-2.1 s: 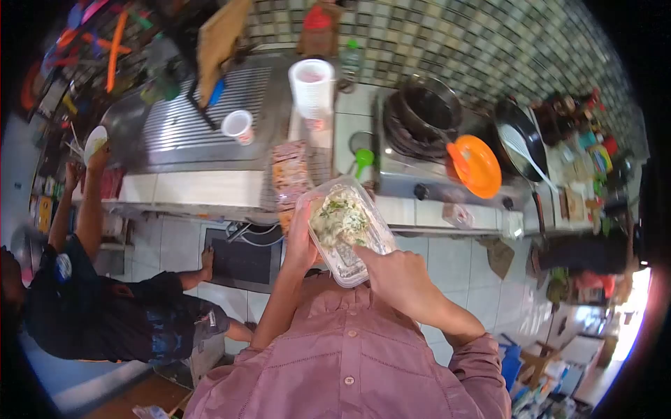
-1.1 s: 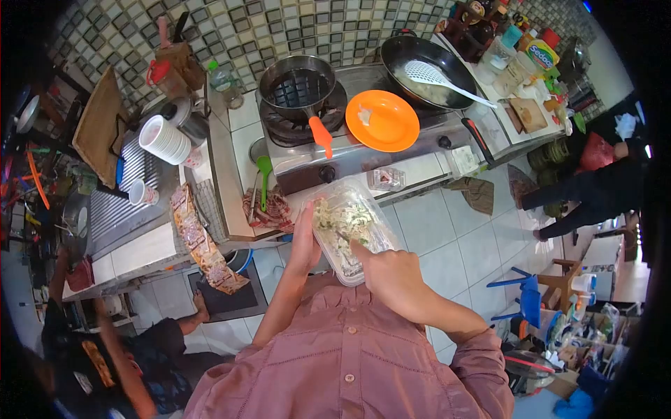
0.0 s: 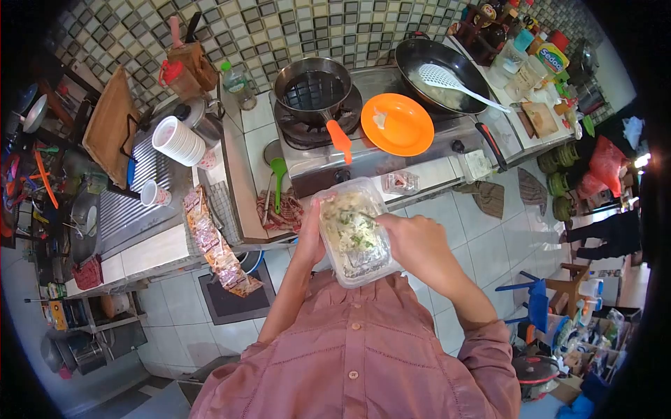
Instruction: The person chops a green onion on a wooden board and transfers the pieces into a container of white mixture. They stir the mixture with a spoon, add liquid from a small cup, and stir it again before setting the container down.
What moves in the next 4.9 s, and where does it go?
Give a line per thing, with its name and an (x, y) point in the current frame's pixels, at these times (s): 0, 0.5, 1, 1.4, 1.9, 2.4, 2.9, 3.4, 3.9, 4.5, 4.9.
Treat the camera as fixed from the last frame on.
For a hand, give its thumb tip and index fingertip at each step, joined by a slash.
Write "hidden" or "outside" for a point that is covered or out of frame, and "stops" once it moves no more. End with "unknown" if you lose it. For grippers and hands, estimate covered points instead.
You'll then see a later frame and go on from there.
clear plastic container of white mixture: (355, 231) (350, 240) (353, 254) (352, 262) (345, 276) (341, 281) (337, 274) (339, 277) (331, 273) (326, 276) (329, 281)
metal spoon: (368, 217) (358, 254) (369, 243) (345, 280) (341, 268) (359, 282) (362, 303) (351, 263) (361, 304) (358, 295) (329, 284)
left hand: (314, 199)/(337, 194) (303, 212)/(332, 206) (308, 228)/(329, 220) (307, 237)/(332, 232) (296, 248)/(325, 242) (290, 250)/(321, 242) (290, 246)/(312, 238) (294, 249)/(317, 242) (281, 257)/(302, 244) (277, 265)/(295, 253) (285, 263)/(302, 255)
right hand: (396, 233)/(384, 223) (382, 273)/(375, 266) (388, 271)/(389, 265) (362, 306)/(358, 286) (382, 286)/(377, 275) (390, 296)/(382, 285) (400, 308)/(392, 301) (371, 271)/(376, 270) (386, 314)/(390, 309) (389, 312)/(387, 303) (351, 289)/(351, 289)

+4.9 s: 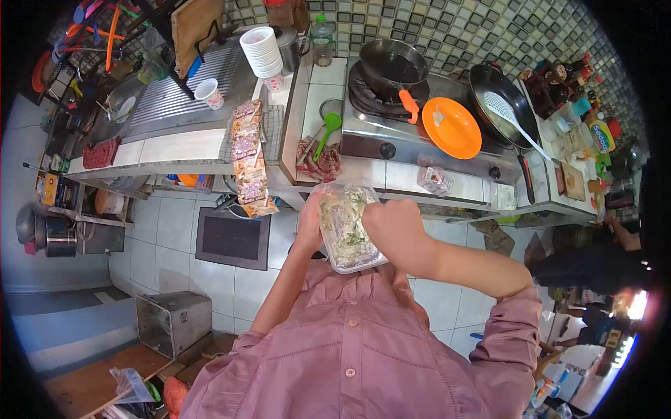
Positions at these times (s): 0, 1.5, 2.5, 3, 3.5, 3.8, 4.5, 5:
clear plastic container of white mixture: (351, 225) (342, 224) (348, 213) (366, 219) (356, 216) (356, 219) (342, 215) (295, 185)
metal spoon: (361, 215) (377, 217) (392, 238) (368, 225) (371, 242) (383, 211) (362, 199) (305, 184)
left hand: (318, 190)/(336, 190) (305, 194)/(326, 191) (307, 191)/(326, 185) (328, 192)/(345, 187) (315, 183)/(340, 180) (319, 185)/(345, 184) (297, 182)/(321, 178) (255, 152)/(283, 147)
right hand: (379, 227)/(379, 229) (401, 232)/(403, 232) (411, 252)/(416, 256) (379, 251)/(380, 245) (402, 267)/(403, 262) (395, 224)/(397, 225) (374, 208)/(377, 213) (329, 204)/(334, 205)

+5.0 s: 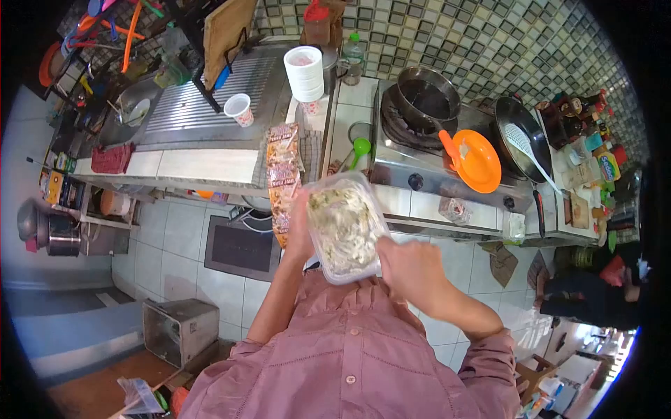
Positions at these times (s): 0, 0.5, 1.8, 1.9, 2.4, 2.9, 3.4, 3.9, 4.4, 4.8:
clear plastic container of white mixture: (345, 227) (370, 213) (574, 240) (580, 236) (579, 217) (583, 219) (586, 223) (592, 215) (596, 225) (591, 214)
metal spoon: (365, 235) (407, 213) (596, 252) (601, 246) (605, 227) (592, 215) (594, 224) (600, 216) stops
left hand: (305, 190)/(333, 186) (343, 161)/(365, 166) (580, 213)/(578, 217) (584, 214)/(582, 217) (580, 205)/(576, 204) (586, 221)/(579, 216) (589, 228)/(583, 221) (594, 222)/(588, 214) (599, 233)/(591, 222) (592, 238)/(587, 239)
right hand: (389, 256)/(391, 256) (421, 243)/(424, 240) (603, 268)/(604, 262) (608, 260)/(609, 253) (611, 227)/(611, 226) (601, 217)/(601, 214) (600, 232)/(603, 228) (608, 219)/(608, 211) (602, 235)/(600, 230) (593, 227)/(592, 225)

